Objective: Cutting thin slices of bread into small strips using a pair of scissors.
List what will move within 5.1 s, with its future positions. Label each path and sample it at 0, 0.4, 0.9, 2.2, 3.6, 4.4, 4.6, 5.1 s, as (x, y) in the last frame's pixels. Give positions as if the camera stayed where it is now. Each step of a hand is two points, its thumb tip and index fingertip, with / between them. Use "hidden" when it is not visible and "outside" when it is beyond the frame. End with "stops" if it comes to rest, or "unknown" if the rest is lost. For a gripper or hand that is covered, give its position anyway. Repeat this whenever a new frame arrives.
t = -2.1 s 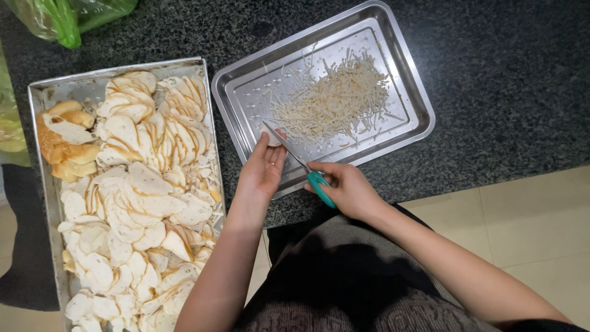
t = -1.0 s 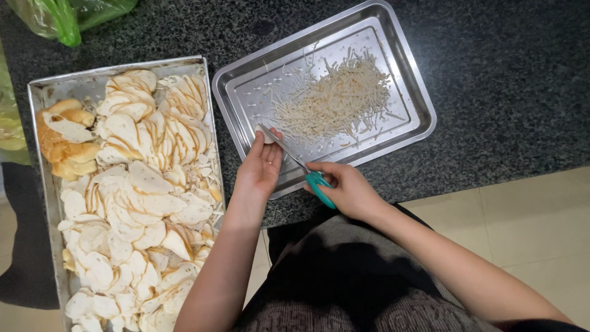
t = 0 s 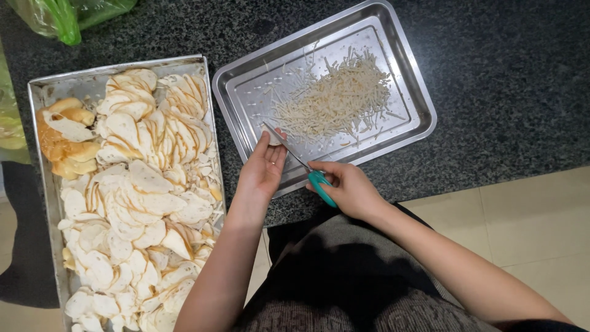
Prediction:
scissors with teal handles: (306, 167) (304, 168) (314, 152) (303, 164) (305, 165) (308, 160) (303, 166) (303, 167)
right hand: (313, 190)/(311, 168) (306, 191)/(308, 168) (314, 176)/(318, 153) (307, 189)/(307, 163) (310, 189)/(309, 164) (307, 184)/(310, 158) (306, 191)/(308, 167) (306, 192)/(308, 167)

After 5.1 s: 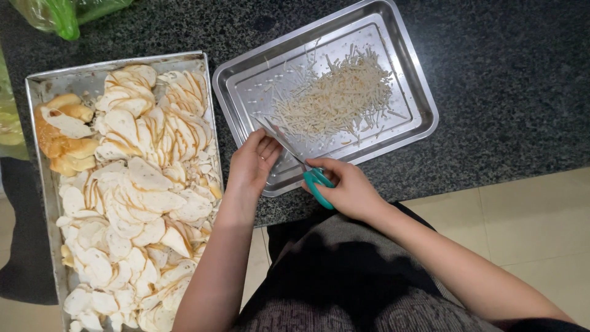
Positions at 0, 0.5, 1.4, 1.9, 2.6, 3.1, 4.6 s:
scissors with teal handles: (303, 165) (303, 165) (304, 165) (305, 165) (313, 152) (302, 164) (307, 163)
left hand: (263, 126)/(268, 129) (263, 128)/(269, 128) (263, 129)/(267, 131) (266, 130)/(269, 133) (258, 128)/(255, 129) (261, 126)/(266, 129) (260, 126)/(267, 129)
right hand: (307, 190)/(308, 164) (308, 189)/(308, 165) (309, 189)/(308, 166) (311, 189)/(309, 166) (316, 178)/(318, 156) (312, 190)/(308, 165) (312, 187)/(311, 164)

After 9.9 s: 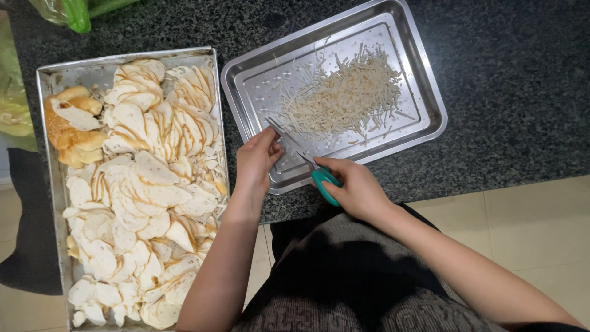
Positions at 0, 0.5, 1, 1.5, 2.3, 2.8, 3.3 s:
scissors with teal handles: (311, 163) (311, 161) (310, 162) (311, 158) (313, 162) (329, 134) (489, 77)
left hand: (272, 130)/(274, 131) (273, 128)/(274, 129) (275, 129)/(274, 130) (273, 130)/(273, 129) (273, 133)/(273, 131) (276, 134)/(269, 120) (304, 169)/(301, 165)
right hand: (326, 187)/(315, 160) (322, 187)/(317, 160) (326, 186)/(317, 158) (324, 186)/(317, 156) (330, 184)/(318, 158) (339, 166)/(336, 136) (475, 115)/(491, 89)

